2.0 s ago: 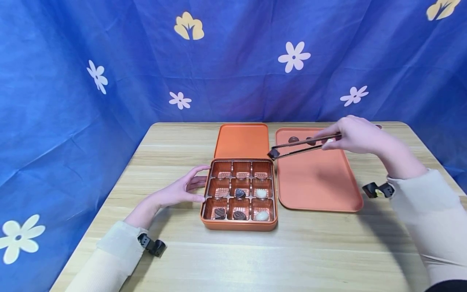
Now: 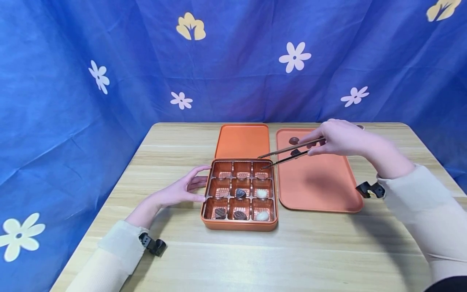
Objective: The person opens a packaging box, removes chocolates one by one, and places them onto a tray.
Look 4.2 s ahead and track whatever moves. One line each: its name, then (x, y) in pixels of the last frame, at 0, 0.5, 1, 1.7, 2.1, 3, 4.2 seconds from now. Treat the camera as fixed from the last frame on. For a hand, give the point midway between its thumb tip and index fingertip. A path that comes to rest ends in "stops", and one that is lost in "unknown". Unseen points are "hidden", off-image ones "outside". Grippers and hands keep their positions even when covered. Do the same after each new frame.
metal tongs: (306, 148) (280, 161) (267, 167) (261, 171) (262, 170) (308, 148) (355, 145)
dark triangular chocolate: (241, 194) (241, 194) (241, 194) (241, 194) (240, 193) (264, 163) (313, 153)
right hand: (292, 150) (268, 165) (255, 171) (254, 174) (253, 174) (292, 151) (339, 149)

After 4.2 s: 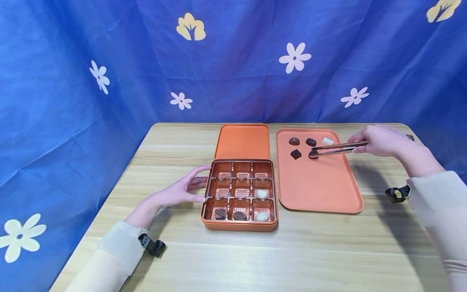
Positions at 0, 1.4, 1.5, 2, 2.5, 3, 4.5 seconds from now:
metal tongs: (355, 146) (313, 156) (309, 159) (292, 168) (284, 170) (284, 170) (369, 146)
white heart-shaped chocolate: (262, 194) (262, 194) (262, 194) (262, 194) (262, 193) (260, 192) (322, 152)
right hand: (339, 150) (297, 160) (293, 164) (279, 174) (274, 174) (273, 175) (351, 148)

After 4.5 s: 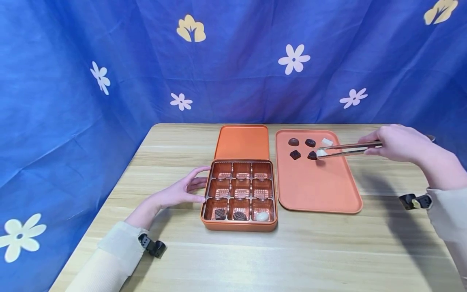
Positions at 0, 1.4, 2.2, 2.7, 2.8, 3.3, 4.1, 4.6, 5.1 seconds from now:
metal tongs: (368, 147) (345, 146) (275, 171) (246, 180) (243, 182) (232, 185) (243, 181) (276, 161) (325, 157)
square ridged brown chocolate: (220, 214) (220, 214) (220, 214) (220, 214) (220, 214) (220, 214) (217, 209) (237, 182) (277, 166)
right hand: (350, 148) (331, 147) (261, 175) (232, 183) (229, 184) (224, 187) (229, 186) (263, 165) (308, 160)

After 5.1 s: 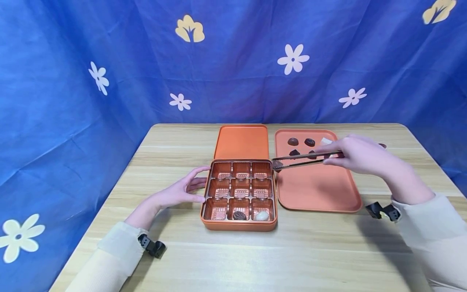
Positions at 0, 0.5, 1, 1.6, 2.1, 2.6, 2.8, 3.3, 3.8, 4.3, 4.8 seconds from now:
metal tongs: (325, 157) (341, 167) (339, 167) (309, 165) (275, 184) (263, 187) (260, 187) (261, 187) (283, 175) (331, 163) (361, 170)
square ridged brown chocolate: (277, 165) (296, 172) stops
oval brown chocolate: (239, 216) (239, 216) (239, 216) (239, 216) (239, 216) (239, 216) (238, 214) (238, 212) (244, 198) (282, 174) (311, 174)
right hand: (308, 160) (324, 168) (323, 168) (293, 169) (262, 187) (253, 192) (252, 192) (249, 193) (268, 180) (314, 167) (341, 171)

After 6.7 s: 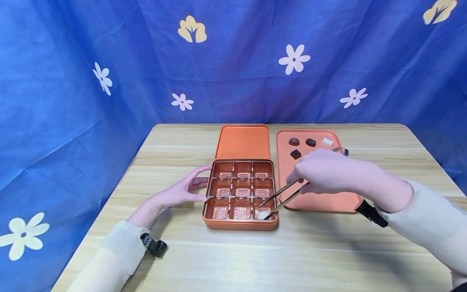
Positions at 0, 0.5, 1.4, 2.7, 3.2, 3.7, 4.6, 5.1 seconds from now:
metal tongs: (299, 185) (287, 187) (289, 186) (357, 166) (391, 168) (384, 170) (388, 163) (384, 167)
oval white chocolate: (263, 215) (262, 212) (261, 212) (301, 175) (335, 170) (332, 176) stops
right hand: (284, 193) (274, 195) (274, 194) (338, 169) (371, 169) (364, 172) (379, 165) (373, 164)

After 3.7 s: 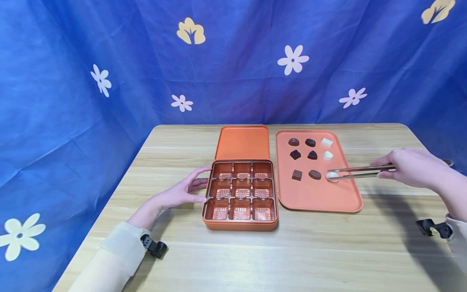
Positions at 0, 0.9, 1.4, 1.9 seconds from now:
right hand: (364, 172) (378, 165) (373, 164) (373, 165)

